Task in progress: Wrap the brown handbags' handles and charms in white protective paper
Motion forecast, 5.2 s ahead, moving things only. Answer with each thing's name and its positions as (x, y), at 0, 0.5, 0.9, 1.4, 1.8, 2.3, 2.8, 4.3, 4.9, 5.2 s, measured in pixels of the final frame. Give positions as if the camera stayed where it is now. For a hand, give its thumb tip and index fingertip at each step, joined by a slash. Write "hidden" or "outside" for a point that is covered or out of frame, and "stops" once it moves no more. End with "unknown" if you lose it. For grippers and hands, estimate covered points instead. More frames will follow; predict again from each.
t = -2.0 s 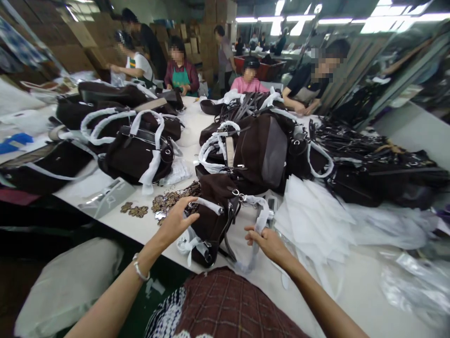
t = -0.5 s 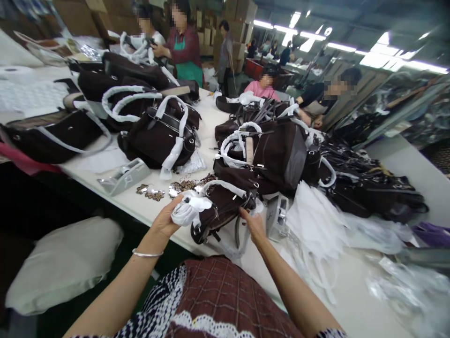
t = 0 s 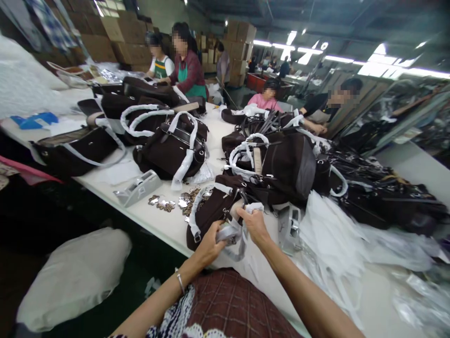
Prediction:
small brown handbag with paper-wrapped handle: (214, 212) (205, 203) (204, 206) (206, 216) (226, 222) (236, 205) (239, 204) (235, 201) stops
coiled strap wrapped in white paper: (228, 232) (190, 190) (191, 190) (190, 195) (217, 212) hidden hidden hidden hidden hidden
bronze charm with brown cord: hidden hidden hidden hidden hidden hidden hidden (266, 235) (255, 221) (262, 219)
left hand: (225, 242)/(226, 232) (186, 190)/(185, 189) (191, 195)/(192, 194) (188, 198)/(189, 193) (210, 226)/(215, 220) (227, 188)/(229, 193) (240, 193)/(236, 196) (255, 220)/(263, 218) (255, 221)/(258, 218) (251, 220)/(253, 218)
right hand: (238, 209)/(245, 216) (223, 203)/(218, 194) (208, 195)/(198, 190) (213, 201)/(209, 205) unknown

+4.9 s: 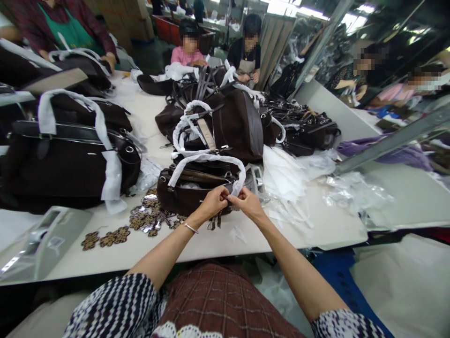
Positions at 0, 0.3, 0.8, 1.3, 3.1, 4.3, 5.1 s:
bronze charm with brown cord: (226, 203) (232, 197) (236, 198) hidden (237, 222) (242, 222) (243, 225)
sheet of white protective paper: hidden hidden hidden hidden hidden (292, 167) (278, 204)
left hand: (226, 202)/(229, 198) (223, 204)/(224, 201) (222, 188)/(226, 187) (248, 176)/(254, 177) (239, 212)/(235, 214) (249, 216)/(236, 216) (249, 220)/(241, 222)
right hand: (230, 197)/(235, 197) (237, 185)/(238, 191) (236, 189)/(234, 191) (248, 200)/(248, 199) (242, 218)/(237, 214) (306, 168)/(301, 164) unknown

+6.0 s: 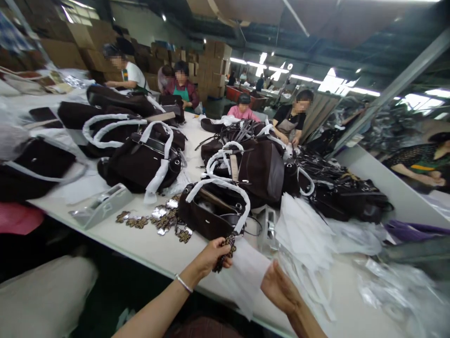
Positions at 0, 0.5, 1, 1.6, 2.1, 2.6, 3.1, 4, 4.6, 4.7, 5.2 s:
bronze charm with brown cord: (228, 249) (224, 246) (226, 257) (224, 260) (224, 273) (225, 276) (218, 279) (210, 279) (203, 276) stops
sheet of white protective paper: (245, 275) (231, 295) (226, 273) (224, 279) (218, 277) (222, 274) (218, 278) (214, 275) (208, 275) stops
left hand: (233, 244)/(228, 245) (228, 251)/(226, 251) (225, 256)/(216, 260) (223, 256)/(227, 238) (225, 247)/(229, 246) (228, 249)/(232, 249) (229, 252)/(231, 252) (224, 249)/(228, 247) (223, 250)/(225, 250) (222, 248)/(226, 247) (221, 252)/(223, 244)
right hand: (269, 254)/(252, 250) (237, 261)/(234, 262) (232, 242)/(233, 241) (230, 246)/(229, 243) (230, 246)/(230, 243) (230, 246)/(230, 245) (226, 249)/(228, 248) (222, 255)/(233, 237) (220, 240)/(219, 242) stops

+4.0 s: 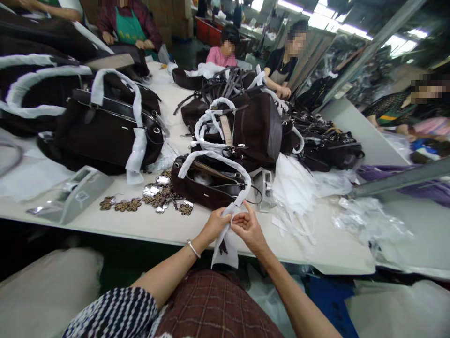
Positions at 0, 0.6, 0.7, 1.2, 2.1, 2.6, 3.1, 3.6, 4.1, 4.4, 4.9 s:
bronze charm with brown cord: (224, 244) (216, 244) (213, 244) (216, 246) hidden hidden hidden hidden hidden hidden hidden
sheet of white protective paper: (226, 240) (221, 241) (219, 241) (220, 241) (229, 233) (231, 237) (227, 233) (225, 226) (225, 223) (224, 232) (222, 236)
left hand: (232, 216)/(234, 214) (231, 217)/(233, 217) (231, 217)/(233, 214) (231, 220)/(231, 213) (233, 214)/(232, 216) (236, 215)/(232, 217) (232, 216)/(231, 217) (229, 216)/(224, 218) (228, 215)/(223, 217) (230, 214)/(227, 217) (229, 214)/(228, 219)
right hand: (233, 223)/(240, 204) (228, 209)/(226, 211) (226, 209)/(226, 209) (226, 211)/(227, 208) (279, 190)/(274, 192) (236, 210)/(231, 208) (231, 205)/(231, 207) (280, 197)/(278, 201) (281, 199)/(279, 202) (274, 210)/(274, 214) (246, 216)/(243, 217)

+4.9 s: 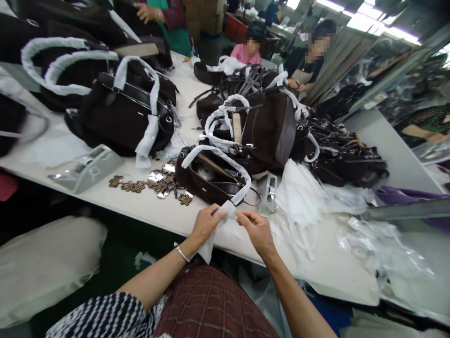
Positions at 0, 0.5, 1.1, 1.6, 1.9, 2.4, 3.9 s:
sheet of white protective paper: (214, 231) (218, 220) (216, 228) (211, 235) (211, 237) (210, 236) (205, 234)
left hand: (225, 211)/(224, 216) (223, 214)/(221, 216) (224, 216)/(223, 218) (223, 213)/(224, 216) (224, 215)/(225, 214) (222, 215)/(216, 212) (208, 232)/(211, 227)
right hand: (241, 216)/(238, 216) (223, 208)/(226, 216) (223, 210)/(235, 210) (227, 214)/(241, 195) (228, 219)/(223, 201) (232, 220)/(221, 197) (211, 220)/(203, 218)

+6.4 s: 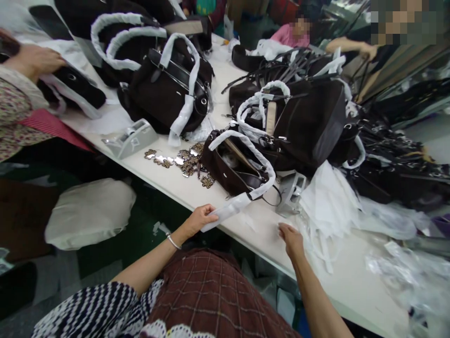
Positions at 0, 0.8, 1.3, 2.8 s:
sheet of white protective paper: (226, 211) (224, 206) (225, 206) (240, 221)
left hand: (219, 218)/(215, 215) (216, 212)/(214, 208) (217, 211)/(219, 207) (229, 198)/(221, 194)
right hand: (273, 220)/(273, 222) (216, 207)/(222, 208) (218, 208)/(222, 209) (262, 213)/(261, 204)

